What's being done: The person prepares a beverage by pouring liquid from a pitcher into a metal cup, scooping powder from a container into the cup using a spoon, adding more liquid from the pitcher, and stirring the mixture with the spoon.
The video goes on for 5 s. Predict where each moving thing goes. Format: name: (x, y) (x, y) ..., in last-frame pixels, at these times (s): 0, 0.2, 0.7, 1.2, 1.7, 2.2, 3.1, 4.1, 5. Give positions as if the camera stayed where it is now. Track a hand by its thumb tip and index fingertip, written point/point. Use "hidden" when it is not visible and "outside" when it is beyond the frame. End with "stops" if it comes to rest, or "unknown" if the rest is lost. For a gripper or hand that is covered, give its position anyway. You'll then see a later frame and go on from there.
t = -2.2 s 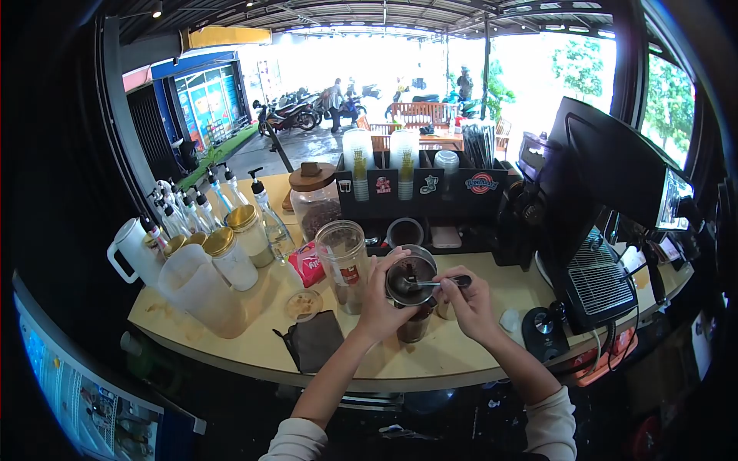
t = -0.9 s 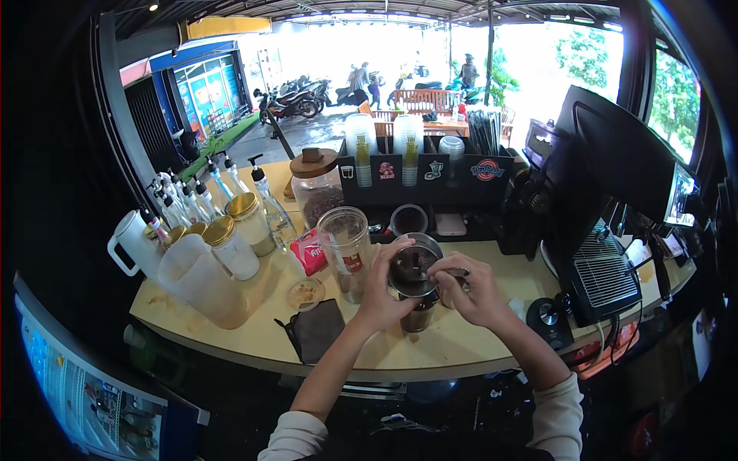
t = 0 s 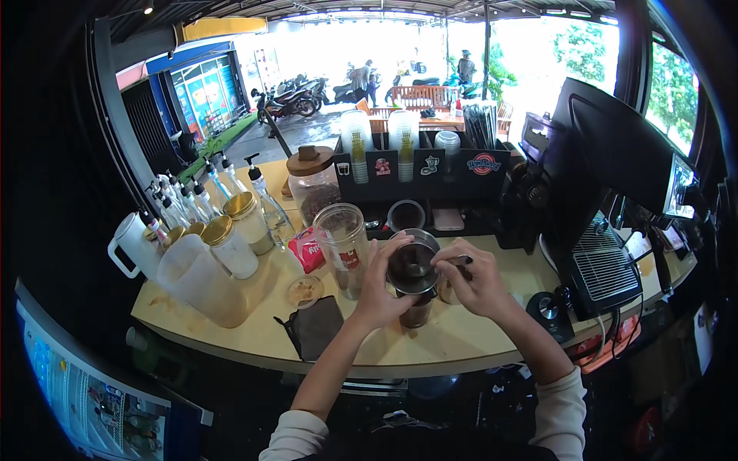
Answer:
metal spoon: (441, 264) (436, 276) (445, 256) (448, 258) (448, 253) (451, 254) (442, 302) (442, 319) (442, 319)
small steel pitcher: (450, 290) (450, 290) (450, 290) (450, 290) (450, 290) (450, 290) (450, 290) (473, 278) (469, 234)
left hand: (423, 292)/(407, 240) (427, 288)/(401, 237) (417, 288)/(406, 236) (417, 280)/(395, 232) (421, 281)/(403, 234) (423, 285)/(410, 239) (413, 288)/(414, 232) (419, 291)/(413, 241) (422, 288)/(399, 241)
right hand: (435, 271)/(434, 266) (430, 278)/(429, 269) (442, 261)/(439, 258) (453, 251)/(447, 253) (458, 250)/(453, 253) (464, 246)/(458, 251) (455, 315)/(448, 308) (482, 275)/(483, 268) (481, 215)/(491, 218)

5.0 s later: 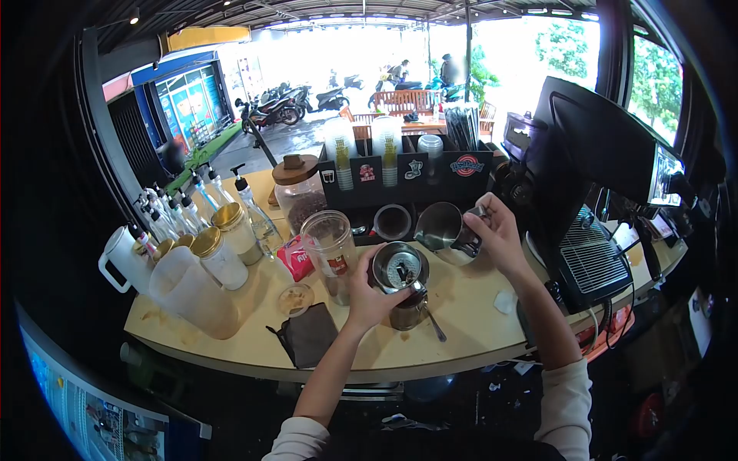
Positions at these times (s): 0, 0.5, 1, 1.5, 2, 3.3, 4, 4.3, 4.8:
small steel pitcher: (449, 232) (421, 228) (413, 226) (419, 224) (430, 227) (434, 236) (455, 246) (466, 265) (466, 287)
right hand: (465, 215)/(476, 218) (435, 213)/(453, 211) (425, 211)/(443, 208) (433, 208)/(449, 207) (438, 212)/(454, 210) (437, 223)/(456, 217) (465, 222)/(479, 223) (481, 242)/(492, 249) (485, 276)/(491, 279)

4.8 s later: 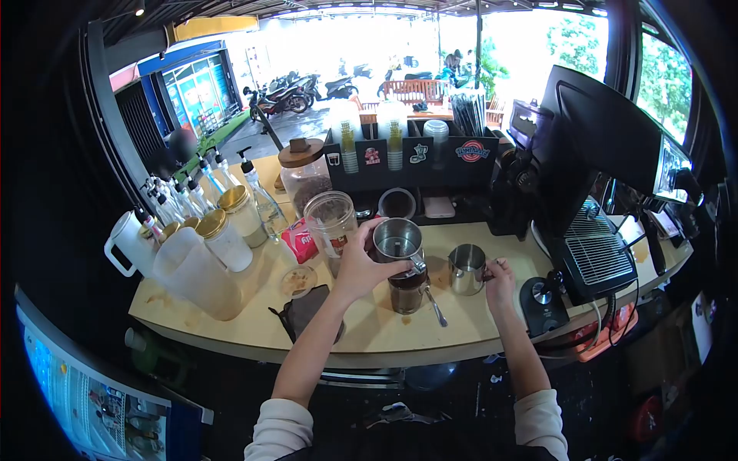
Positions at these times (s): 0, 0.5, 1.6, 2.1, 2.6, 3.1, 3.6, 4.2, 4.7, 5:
steel coffee drip filter cup: (397, 243) (405, 271) (326, 269) stops
clear powder jar with red label: (332, 229) (332, 229) (339, 235) (340, 249) (351, 256) stops
left hand: (409, 267)/(388, 220) (415, 277)/(398, 229) (357, 270)/(323, 240) (347, 280)/(315, 242) (351, 285)/(323, 242) unknown
right hand: (488, 262)/(494, 265) (485, 271)/(485, 274) (500, 260)/(504, 256) (331, 253)/(325, 249) (346, 271)/(347, 269) (359, 269)/(352, 267) (351, 270)/(351, 265) (351, 262)/(349, 261) (347, 259)/(341, 256) (348, 255)/(341, 255)

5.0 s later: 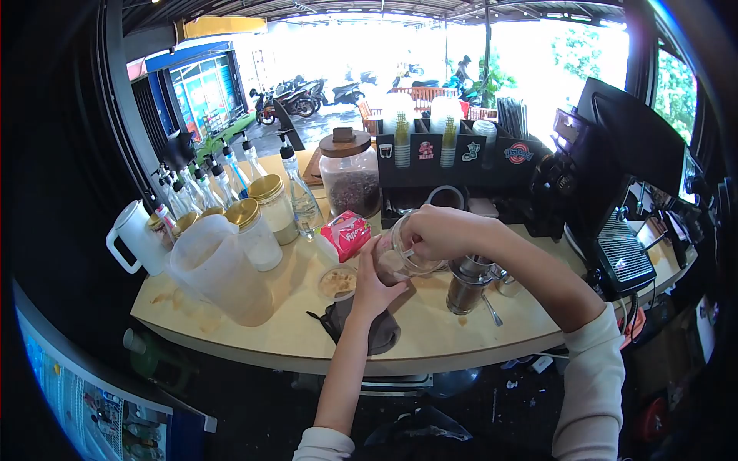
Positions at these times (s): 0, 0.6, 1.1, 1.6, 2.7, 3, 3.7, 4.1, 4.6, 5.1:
clear powder jar with red label: (406, 250) (404, 246) (407, 244) (391, 240) (389, 242) (389, 241) (389, 241) (389, 241) (389, 241) (395, 245)
white plastic spoon: hidden (409, 239) (425, 232) (512, 221) (515, 232) (515, 235) (498, 240) (497, 230) (504, 232) (428, 197)
right hand: (425, 249)/(413, 249) (424, 236)/(421, 232) (443, 231)/(439, 225) (529, 227)/(526, 219) (532, 243)/(527, 232) (533, 249)/(528, 235) (519, 251)/(511, 239) (518, 252)/(511, 232) (529, 255)/(518, 233) (464, 206)/(452, 198)

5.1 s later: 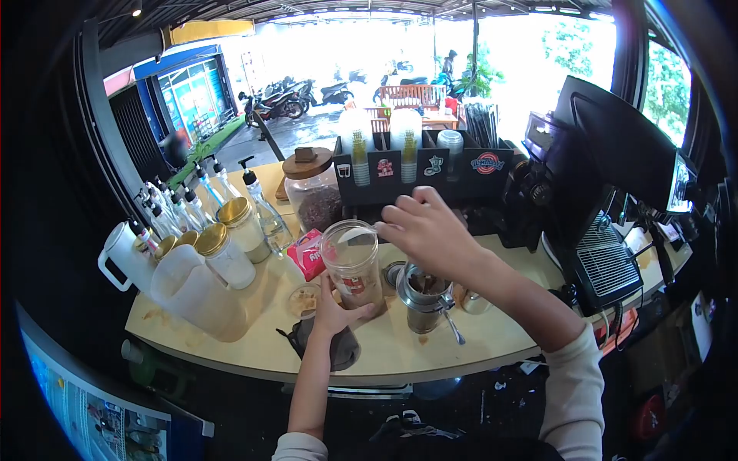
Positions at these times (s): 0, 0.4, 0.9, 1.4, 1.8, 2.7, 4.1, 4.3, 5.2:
small steel pitcher: (474, 298) (474, 298) (474, 298) (491, 289) (491, 289) (503, 260) (470, 244) (472, 241) (467, 223)
left hand: (372, 304)/(336, 267) (371, 304)/(337, 268) (378, 297)/(359, 279) (437, 305)/(410, 252) (432, 309)/(410, 262) (436, 311)/(416, 263) (437, 311)/(416, 263) (436, 311)/(415, 263) (439, 303)/(418, 251)
right hand: (403, 238)/(390, 231) (410, 238)/(398, 227) (509, 276)/(506, 278) (504, 285)/(503, 293) (503, 288)/(502, 294) (519, 252)/(531, 254) (477, 230)/(496, 225) (478, 224)/(498, 220) (475, 204)/(492, 202)

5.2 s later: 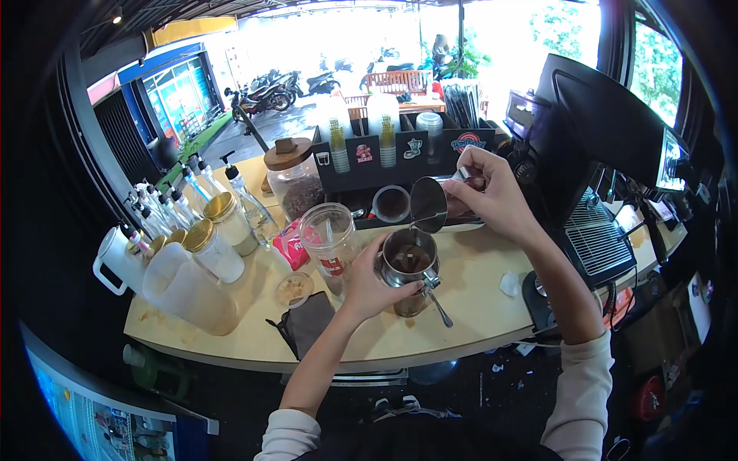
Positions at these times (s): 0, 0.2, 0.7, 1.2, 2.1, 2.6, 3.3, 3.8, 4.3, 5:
steel coffee drip filter cup: (408, 257) (409, 255) (406, 244) (405, 243) (406, 248) (417, 247) stops
metal spoon: (441, 308) (441, 308) (441, 308) (441, 308) (444, 287) (435, 235) (418, 232) (422, 243) (427, 235) (432, 248)
small steel pitcher: (439, 203) (444, 203) (475, 238) (473, 256) (473, 256) hidden hidden hidden hidden hidden
left hand: (419, 285)/(396, 233) (418, 283)/(398, 231) (420, 272)/(397, 220) (421, 270)/(396, 219) (420, 271)/(393, 224) (424, 275)/(405, 221) (413, 275)/(400, 218) (419, 274)/(405, 217) (420, 272)/(403, 217) (420, 271)/(399, 220)
right hand: (447, 183)/(465, 180) (453, 183)/(471, 182) (488, 224)/(498, 228) (493, 246)/(500, 252) (458, 298)/(458, 289) (457, 254)/(451, 239) (440, 253)/(434, 242) (445, 259)/(438, 246) (449, 256)/(436, 233) (442, 257)/(442, 249)

